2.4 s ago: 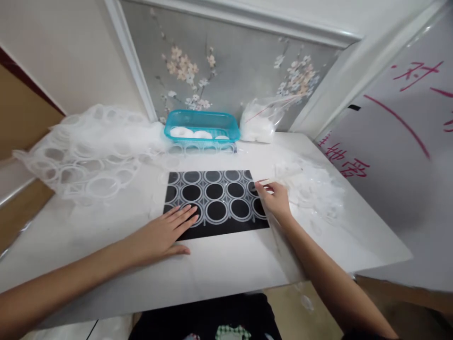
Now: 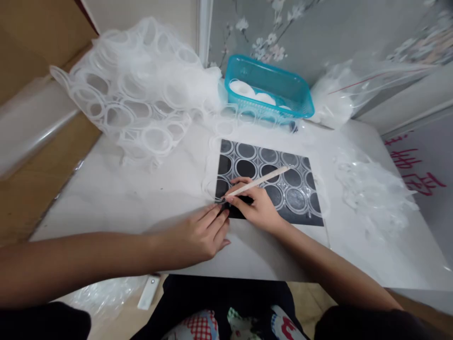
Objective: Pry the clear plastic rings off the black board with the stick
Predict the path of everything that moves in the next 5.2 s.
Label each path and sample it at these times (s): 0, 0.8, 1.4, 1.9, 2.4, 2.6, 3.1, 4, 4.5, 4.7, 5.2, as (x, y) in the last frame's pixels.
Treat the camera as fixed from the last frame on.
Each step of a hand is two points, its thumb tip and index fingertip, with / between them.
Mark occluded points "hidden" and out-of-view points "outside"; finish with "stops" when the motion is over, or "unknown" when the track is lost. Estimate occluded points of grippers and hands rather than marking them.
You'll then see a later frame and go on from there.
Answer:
white stick with black tip: (256, 182) (258, 181) (255, 227) (289, 159) (282, 165) (277, 168) (353, 127) (279, 187) (256, 229) (361, 139) (329, 150)
left hand: (228, 242)/(228, 222) (229, 239)/(228, 222) (230, 237)/(225, 224) (231, 233)/(230, 221) (250, 215)/(244, 190) (252, 213)/(245, 189) (247, 220)/(243, 189) (249, 231)/(246, 215) (247, 226)/(240, 220) (244, 222)/(238, 221) (276, 185)/(275, 186)
right hand: (227, 198)/(224, 201) (227, 196)/(224, 199) (227, 208)/(218, 210) (264, 159)/(260, 163) (253, 173)/(249, 177) (253, 173)/(249, 176) (304, 130)/(293, 127) (251, 197)/(248, 200) (250, 203)/(243, 206) (312, 142)/(303, 141) (328, 151)/(325, 153)

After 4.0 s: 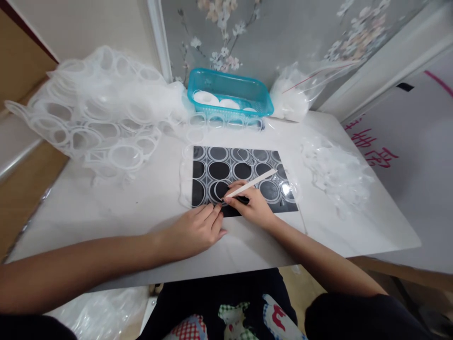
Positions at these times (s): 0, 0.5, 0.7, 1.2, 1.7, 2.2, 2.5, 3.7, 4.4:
white stick with black tip: (249, 184) (234, 227) (304, 132) (285, 144) (303, 147) (281, 156) (270, 160) (269, 165) (247, 186)
bunch of clear plastic rings: hidden hidden hidden (234, 180) (278, 174) (257, 174) (219, 163) (219, 175) (218, 174)
left hand: (227, 230)/(224, 215) (225, 226)/(220, 221) (222, 223)/(218, 223) (245, 183)/(246, 183) (273, 163)/(272, 169) (254, 164)/(248, 161) (234, 143)/(233, 135) (239, 197)/(239, 180) (240, 199)/(240, 182)
right hand: (226, 198)/(224, 201) (227, 204)/(220, 207) (269, 139)/(262, 140) (284, 145)/(284, 147) (285, 150)/(280, 154) (270, 163)/(265, 165) (251, 169)/(248, 172) (249, 174)/(246, 176) (254, 167)/(247, 167)

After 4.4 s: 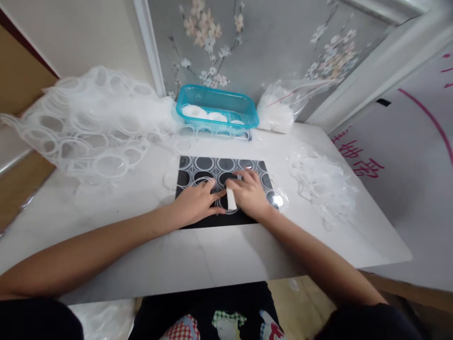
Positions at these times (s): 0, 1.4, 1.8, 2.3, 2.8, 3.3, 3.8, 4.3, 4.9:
white stick with black tip: (231, 196) (258, 197) (258, 200) (259, 199) (257, 200) (260, 197) (296, 177) (273, 173) (261, 172)
bunch of clear plastic rings: (204, 184) (209, 204) (212, 204) (212, 206) (214, 207) (215, 205) (234, 198) (234, 180) (230, 187)
left hand: (224, 209)/(225, 192) (224, 218)/(225, 210) (225, 221)/(225, 210) (226, 222)/(227, 209) (227, 224)/(227, 211) (226, 222)/(227, 213) (235, 192)/(238, 190) (232, 170)/(236, 166) (241, 198)/(250, 198)
right hand: (238, 177)/(231, 177) (235, 205)/(233, 208) (236, 207)/(233, 210) (236, 206)/(234, 210) (236, 207)/(232, 209) (254, 179)/(245, 180) (256, 186)/(249, 191) (261, 182)/(257, 184) (250, 177)/(249, 181)

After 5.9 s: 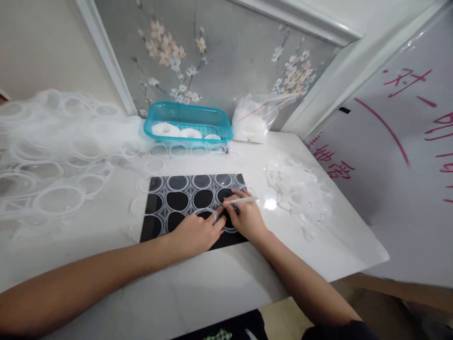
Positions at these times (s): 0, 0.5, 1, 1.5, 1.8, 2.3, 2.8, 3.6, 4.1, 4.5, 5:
white stick with black tip: (239, 200) (290, 169) (289, 190) (246, 180) (247, 184) (255, 181) stops
bunch of clear plastic rings: (206, 215) (205, 213) (205, 210) (214, 186) (220, 194) (223, 196) (218, 191) (214, 192) (213, 191) (209, 191) (206, 191)
left hand: (219, 230)/(223, 217) (219, 238)/(222, 219) (217, 232)/(221, 218) (223, 203)/(224, 199) (222, 191)/(221, 195) (233, 193)/(227, 197) (229, 194)/(228, 181) (224, 192)/(225, 175) (223, 191)/(224, 174) (223, 190)/(221, 171) (221, 186)/(216, 164)
right hand: (228, 204)/(222, 206) (261, 171)/(256, 173) (261, 190)/(256, 194) (237, 183)/(237, 191) (237, 187)/(235, 194) (238, 191)/(237, 195) (237, 191)/(235, 194) (238, 191)/(238, 193) (243, 192)/(242, 194) stops

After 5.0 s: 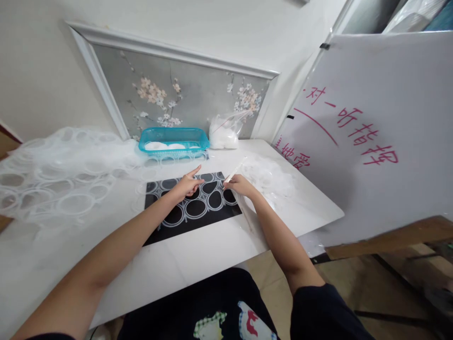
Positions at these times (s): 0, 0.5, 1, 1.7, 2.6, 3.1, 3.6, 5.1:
white stick with black tip: (232, 174) (232, 174) (234, 173) (234, 173) (238, 201) (223, 178) (287, 167) (229, 176)
bunch of clear plastic rings: (194, 189) (194, 188) (161, 193) (96, 231) (162, 204) (196, 191) (198, 194) (209, 190)
left hand: (205, 181)/(199, 168) (206, 177)/(209, 180) (170, 151)/(191, 164) (124, 172)/(155, 203) (177, 164)/(196, 176) (206, 179)/(212, 183) (213, 188)/(213, 187) (225, 205)/(225, 193)
right hand: (224, 184)/(223, 186) (224, 184)/(224, 187) (224, 185)/(224, 188) (222, 186)/(223, 190) (220, 180)/(219, 182) (216, 185)/(216, 185) (267, 160)/(264, 161) (226, 185)/(224, 189)

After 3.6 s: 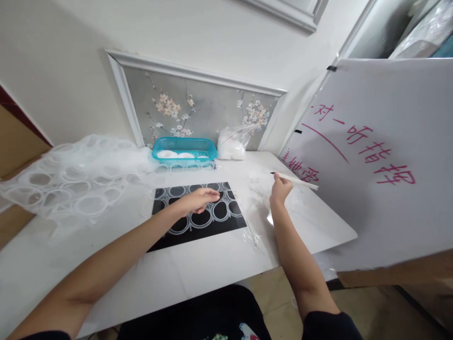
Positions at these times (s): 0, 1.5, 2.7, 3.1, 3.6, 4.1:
white stick with black tip: (295, 180) (236, 186) (231, 214) (239, 214) (276, 181) (246, 209)
bunch of clear plastic rings: (205, 202) (216, 199) (207, 225) (209, 225) (208, 225) (224, 217)
left hand: (220, 197)/(220, 196) (231, 215)/(232, 203) (216, 238)/(221, 227) (219, 239)/(222, 226) (218, 240)/(222, 228) (236, 233)/(238, 220)
right hand: (276, 173)/(272, 173) (233, 195)/(230, 198) (224, 217)/(223, 220) (226, 220)/(221, 222) (260, 185)/(254, 187) (242, 211)/(241, 214)

